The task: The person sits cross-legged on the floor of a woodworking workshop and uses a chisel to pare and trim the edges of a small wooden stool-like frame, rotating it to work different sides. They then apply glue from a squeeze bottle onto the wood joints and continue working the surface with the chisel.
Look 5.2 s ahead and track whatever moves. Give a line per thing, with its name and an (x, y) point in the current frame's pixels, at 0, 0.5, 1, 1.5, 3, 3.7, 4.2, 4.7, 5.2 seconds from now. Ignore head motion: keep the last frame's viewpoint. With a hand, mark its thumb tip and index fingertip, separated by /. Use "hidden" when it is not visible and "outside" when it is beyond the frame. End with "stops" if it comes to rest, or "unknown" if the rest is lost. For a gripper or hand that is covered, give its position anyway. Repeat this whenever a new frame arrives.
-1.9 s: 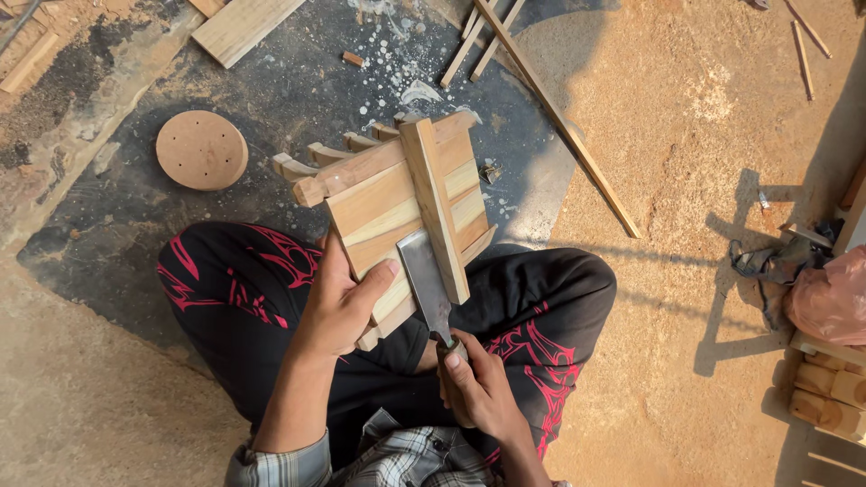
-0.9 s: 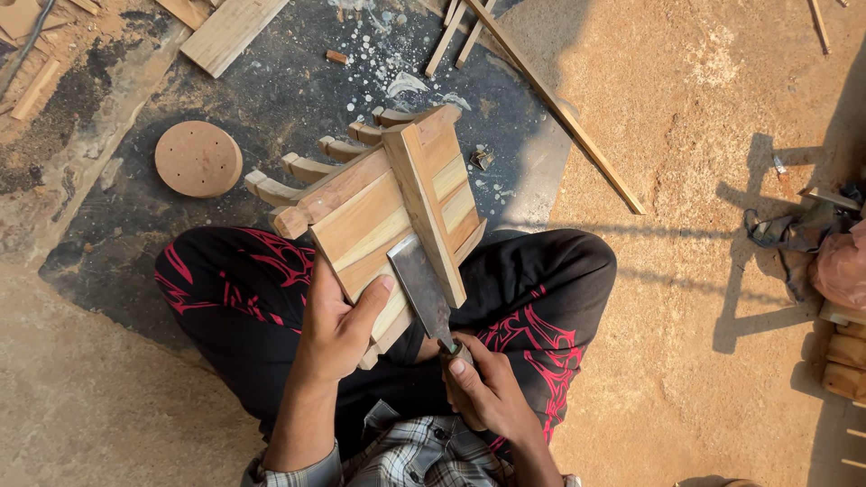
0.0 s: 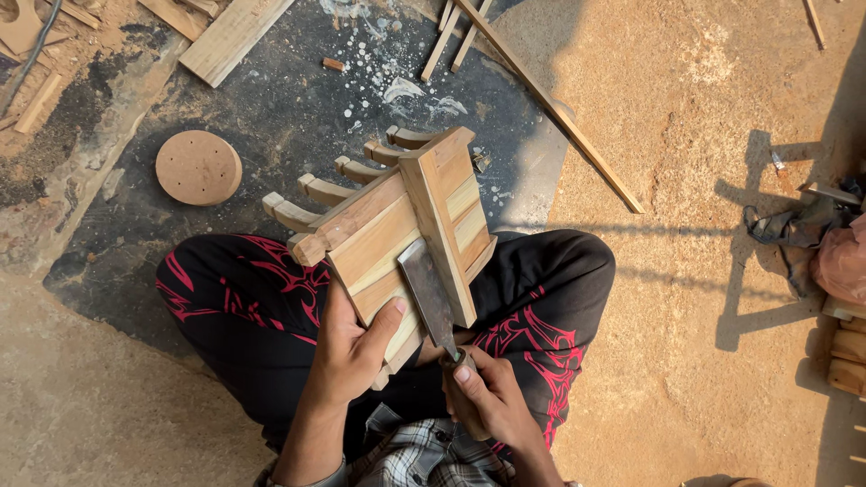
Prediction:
small wooden stool-like frame: (398, 237) (393, 235) (391, 226) (377, 229) (381, 243) (410, 243) (373, 228) (352, 204) (332, 188)
wide chisel with wooden handle: (448, 341) (446, 340) (446, 335) (438, 339) (428, 320) (451, 337) (458, 358) (454, 353) (461, 358)
left hand: (398, 303)/(371, 245) (392, 298)/(369, 246) (394, 294)/(366, 244) (379, 296)/(351, 252) (383, 312)/(358, 259) (400, 301)/(375, 250) (382, 286)/(348, 239) (367, 273)/(324, 225) (357, 261)/(311, 224)
right hand: (460, 365)/(445, 374) (457, 364)/(448, 374) (458, 358)/(450, 371) (446, 359)/(441, 366) (437, 346)/(429, 353) (458, 374)/(450, 362) (476, 399)/(463, 372) (466, 383)/(451, 363) (476, 386)/(460, 377)

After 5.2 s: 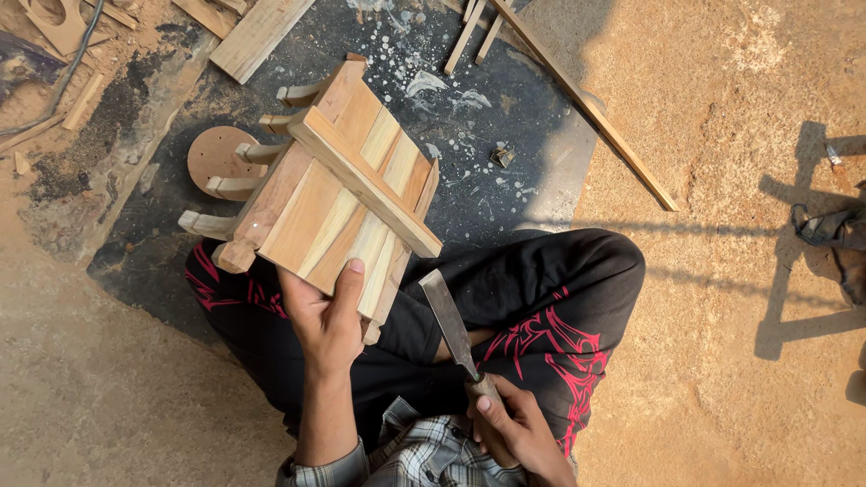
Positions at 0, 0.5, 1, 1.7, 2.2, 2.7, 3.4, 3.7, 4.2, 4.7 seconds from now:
small wooden stool-like frame: (333, 192) (327, 214) (341, 219) (333, 217) (324, 212) (319, 204) (307, 197) (313, 204) (327, 203) (349, 207)
wide chisel with wooden handle: (468, 365) (465, 332) (456, 318) (451, 323) (439, 322) (461, 326) (472, 326) (451, 311) (464, 321) (464, 311)
left hand: (357, 266)/(311, 228) (357, 290)/(311, 253) (380, 299)/(340, 266) (380, 293)/(344, 271) (368, 289)/(319, 271) (365, 277)/(318, 258) (348, 270)/(292, 248) (359, 276)/(309, 257) (367, 277)/(326, 255) (382, 288)/(349, 262)
right hand: (482, 396)/(467, 384) (471, 373)/(485, 338) (457, 358)/(482, 320) (450, 370)/(476, 331) (442, 368)/(470, 328) (457, 363)/(483, 328) (468, 365)/(490, 333) (455, 356)/(478, 318) (463, 360)/(488, 326) (462, 346)/(488, 310)

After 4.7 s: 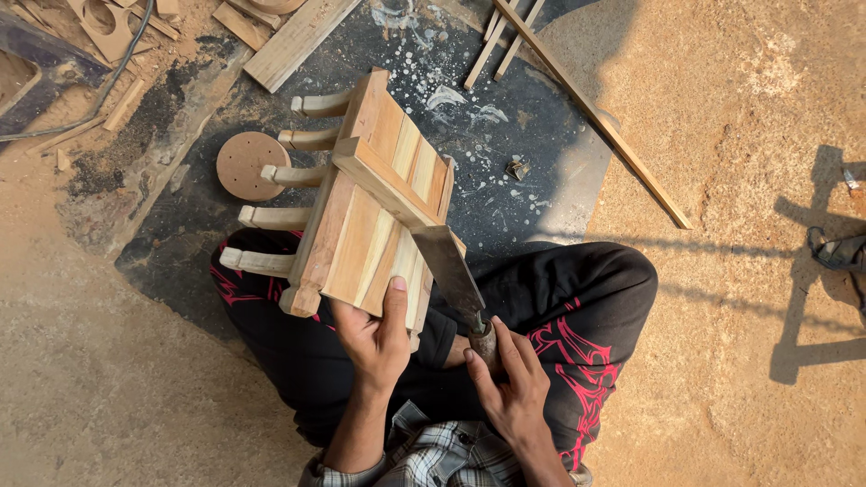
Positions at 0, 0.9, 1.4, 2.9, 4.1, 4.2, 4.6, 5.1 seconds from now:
small wooden stool-like frame: (368, 210) (382, 219) (383, 222) (415, 224) (425, 221) (434, 226) (423, 218) (420, 224)
wide chisel with wooden handle: (474, 317) (477, 326) (481, 320) (506, 322) (508, 312) (511, 307) (510, 318) (507, 319)
left hand: (396, 288)/(366, 262) (411, 286)/(385, 265) (411, 298)/(383, 272) (427, 299)/(406, 266) (434, 288)/(418, 253) (438, 289)/(423, 255) (434, 288)/(416, 255) (426, 288)/(410, 252)
right hand: (471, 351)/(497, 316) (476, 366)/(503, 329) (481, 355)/(505, 323) (500, 347)/(526, 318) (501, 334)/(527, 308) (504, 334)/(530, 308) (504, 341)/(529, 315) (504, 345)/(529, 320)

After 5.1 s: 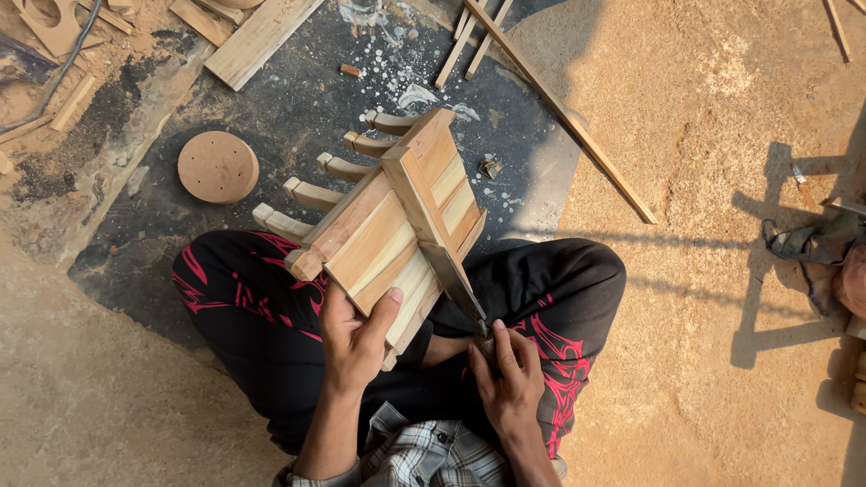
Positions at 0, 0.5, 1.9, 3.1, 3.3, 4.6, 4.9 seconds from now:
small wooden stool-like frame: (386, 227) (386, 225) (385, 204) (408, 229) stops
wide chisel with wooden handle: (478, 321) (453, 363) (451, 334) (466, 346) (468, 349) (477, 363) (479, 365)
left hand: (394, 293)/(376, 257) (382, 290)/(362, 248) (380, 277)/(362, 240) (391, 297)/(372, 255) (389, 298)/(368, 254) (390, 292)/(374, 251) (393, 298)/(377, 255)
right hand: (475, 346)/(499, 321) (465, 390)/(462, 360) (456, 365)/(455, 334) (473, 376)/(476, 341) (472, 375)/(475, 339) (481, 390)/(486, 355) (479, 388)/(485, 359)

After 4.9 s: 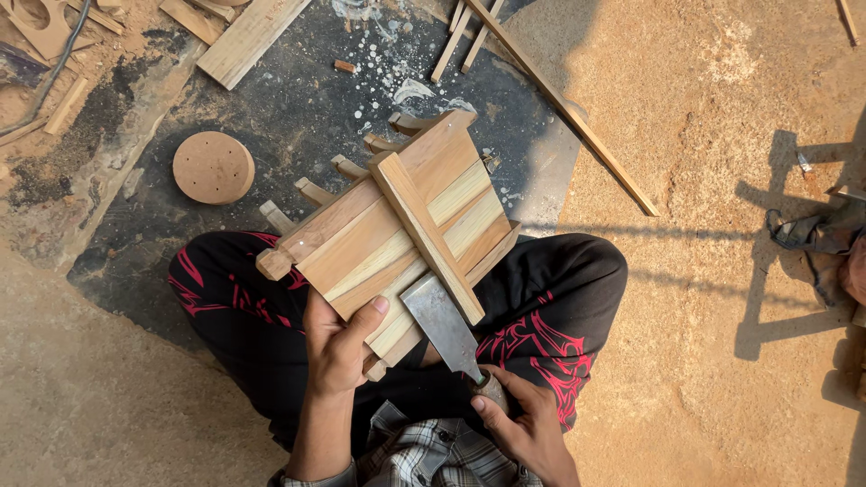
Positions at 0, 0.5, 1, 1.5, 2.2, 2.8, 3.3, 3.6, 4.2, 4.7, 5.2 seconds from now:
small wooden stool-like frame: (392, 237) (398, 237) (403, 239) (394, 231) (390, 244) (378, 246) (371, 245) (386, 248) (382, 243) (383, 251) (400, 252)
wide chisel with wooden handle: (472, 371) (470, 372) (463, 353) (454, 355) (466, 391) (496, 417) (474, 403) (463, 368) (459, 362) (456, 365) (459, 370)
left hand: (381, 306)/(364, 262) (383, 302)/(366, 260) (379, 300)/(357, 252) (371, 299)/(352, 249) (373, 307)/(355, 261) (373, 333)/(349, 287) (373, 330)/(355, 291) (385, 334)/(369, 297) (380, 329)/(359, 290) (379, 337)/(364, 304) (398, 339)/(384, 310)
right hand: (472, 395)/(479, 364) (472, 396)/(480, 367) (465, 383)/(474, 354) (458, 384)/(467, 353) (466, 421)/(471, 381) (511, 445)/(510, 406) (487, 436)/(484, 392) (473, 404)/(472, 361) (465, 389)/(469, 354) (458, 390)/(464, 354) (463, 402)/(460, 368)

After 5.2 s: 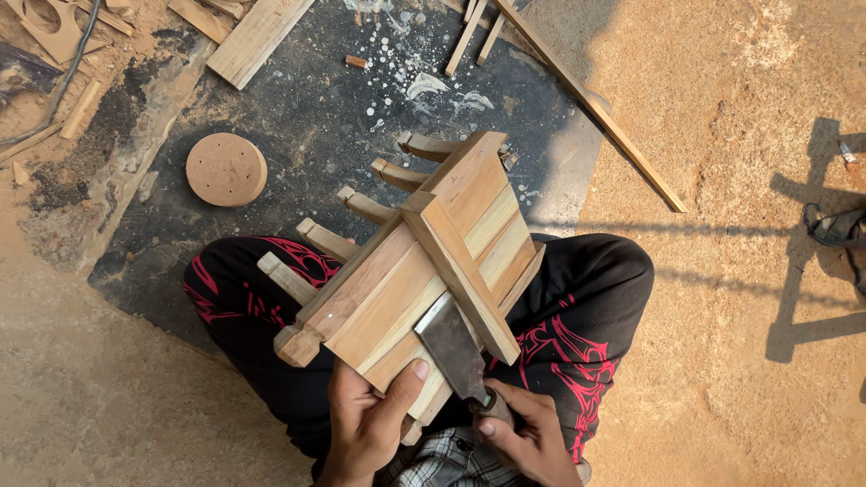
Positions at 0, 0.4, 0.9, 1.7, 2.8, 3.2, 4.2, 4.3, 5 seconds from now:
small wooden stool-like frame: (417, 273) (417, 258) (401, 236) (405, 230) (406, 114) (399, 115) (403, 111) stops
wide chisel with wooden handle: (479, 392) (476, 407) (433, 383) (501, 344) (505, 94) (493, 71) (503, 83) (498, 76) (508, 86)
left hand: (416, 368)/(401, 335) (422, 355)/(407, 324) (403, 329)/(394, 299) (417, 287)/(411, 265) (404, 126)/(393, 85) (398, 129)/(376, 94) (401, 124)/(379, 80) (403, 123)/(385, 83) (399, 120)/(378, 81)
right hand: (484, 428)/(480, 389) (499, 454)/(484, 411) (454, 441)/(432, 400) (530, 356)/(495, 328) (543, 106)/(557, 84) (507, 67)/(533, 56) (515, 79)/(542, 71) (503, 75)/(534, 67) (538, 75)/(560, 69)

